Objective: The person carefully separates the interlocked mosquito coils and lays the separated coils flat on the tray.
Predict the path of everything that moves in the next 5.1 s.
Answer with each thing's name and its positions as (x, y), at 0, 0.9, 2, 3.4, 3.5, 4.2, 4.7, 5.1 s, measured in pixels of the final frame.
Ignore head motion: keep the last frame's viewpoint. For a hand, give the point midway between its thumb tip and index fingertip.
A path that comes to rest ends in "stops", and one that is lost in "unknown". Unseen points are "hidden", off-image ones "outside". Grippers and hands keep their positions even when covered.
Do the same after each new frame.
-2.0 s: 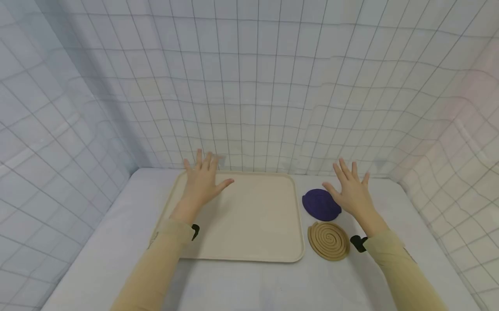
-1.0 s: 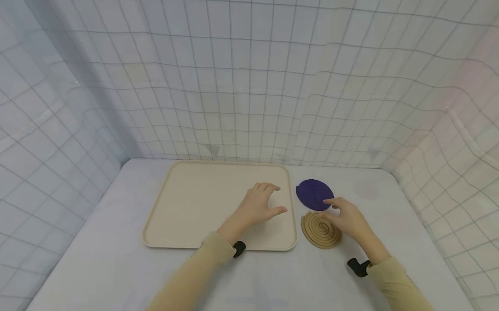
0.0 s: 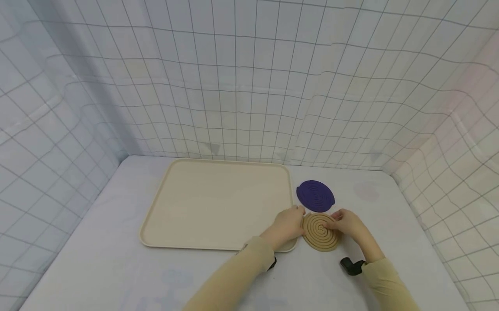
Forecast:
tan spiral mosquito coil: (321, 232) (313, 216) (269, 233) (264, 232) (264, 231) (263, 240) (264, 232) (265, 246)
tan spiral mosquito coil: (321, 232) (313, 216) (269, 233) (264, 232) (264, 231) (263, 240) (264, 233) (264, 247)
left hand: (296, 224) (290, 207) (250, 219) (247, 219) (245, 219) (252, 220) (249, 229) (255, 234)
right hand: (320, 222) (312, 213) (273, 226) (270, 226) (271, 226) (263, 228) (268, 225) (264, 236)

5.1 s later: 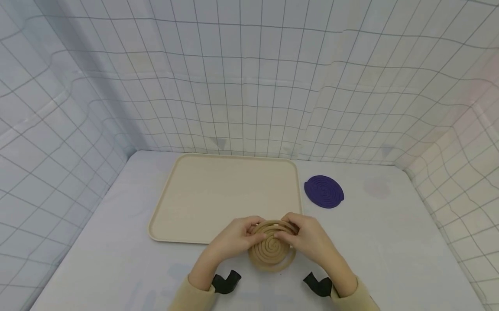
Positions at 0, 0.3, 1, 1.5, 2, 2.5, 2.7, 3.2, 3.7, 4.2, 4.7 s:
tan spiral mosquito coil: (271, 244) (271, 230) (270, 236) (270, 225) (273, 238) (273, 230) (273, 231) (276, 239) (275, 233) (272, 238) (271, 235)
tan spiral mosquito coil: (271, 245) (271, 231) (269, 237) (270, 227) (272, 239) (272, 232) (271, 232) (275, 241) (273, 235) stops
left hand: (262, 231) (257, 223) (260, 223) (256, 223) (262, 226) (257, 223) (255, 223) (259, 224) (255, 216) stops
right hand: (271, 233) (275, 222) (272, 229) (272, 222) (266, 225) (270, 220) (269, 221) (265, 226) (266, 221) stops

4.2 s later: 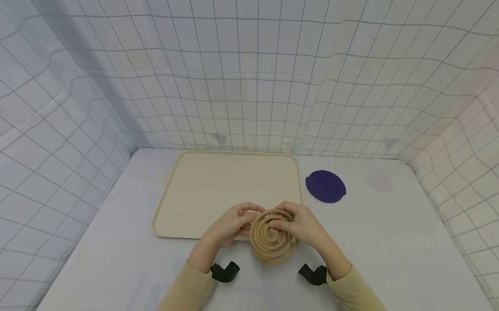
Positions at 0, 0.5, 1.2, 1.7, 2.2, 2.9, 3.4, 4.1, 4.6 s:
tan spiral mosquito coil: (272, 233) (272, 230) (270, 229) (270, 235) (267, 230) (265, 224) (264, 219) (265, 218) (274, 213)
tan spiral mosquito coil: (271, 236) (271, 233) (269, 232) (269, 237) (265, 231) (262, 225) (259, 221) (257, 217) (246, 213)
left hand: (255, 213) (253, 211) (252, 210) (255, 216) (252, 210) (245, 209) (243, 208) (236, 207) (230, 207)
right hand: (262, 220) (263, 217) (261, 214) (258, 221) (262, 223) (264, 216) (266, 212) (269, 212) (277, 207)

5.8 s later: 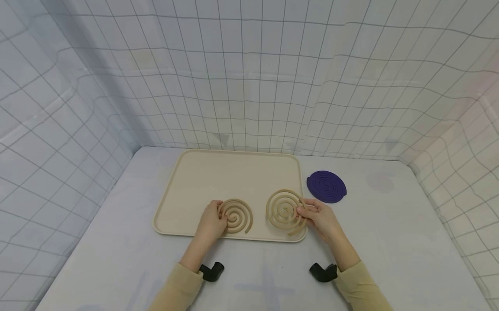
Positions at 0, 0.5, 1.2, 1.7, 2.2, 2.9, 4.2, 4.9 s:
left hand: (216, 209) (217, 213) (249, 210) (241, 219) unknown
right hand: (291, 205) (289, 205) (285, 205) (285, 205) (286, 207) (291, 208) (336, 182) (338, 188)

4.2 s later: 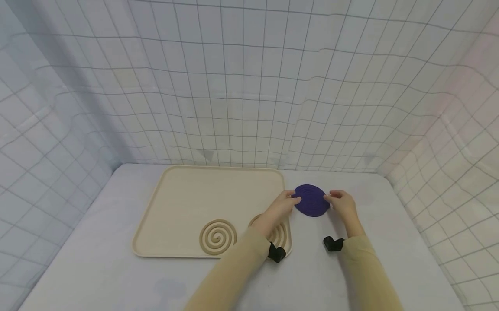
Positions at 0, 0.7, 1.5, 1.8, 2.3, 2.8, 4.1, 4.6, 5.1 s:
purple interlocked mosquito coils: (311, 200) (314, 204) (289, 211) (273, 220) (258, 234) (251, 246) (250, 249) (250, 252) (248, 246)
left hand: (289, 194) (289, 196) (262, 199) (247, 207) (233, 217) (233, 225) (231, 231) (233, 232) (233, 235)
right hand: (319, 194) (321, 200) (295, 209) (280, 219) (265, 232) (257, 233) (256, 234) (251, 235) (255, 233)

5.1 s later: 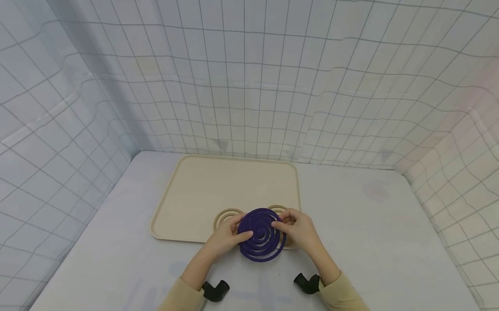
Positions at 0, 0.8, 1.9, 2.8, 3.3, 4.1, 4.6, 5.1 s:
purple interlocked mosquito coils: (261, 235) (263, 244) (263, 241) (263, 246) (264, 246) (262, 249) (258, 233) (257, 241)
left hand: (246, 224) (250, 230) (249, 229) (249, 227) (249, 219) (243, 226) (235, 216) (239, 235)
right hand: (268, 223) (260, 225) (259, 222) (256, 228) (256, 230) (250, 229) (262, 231) (260, 233)

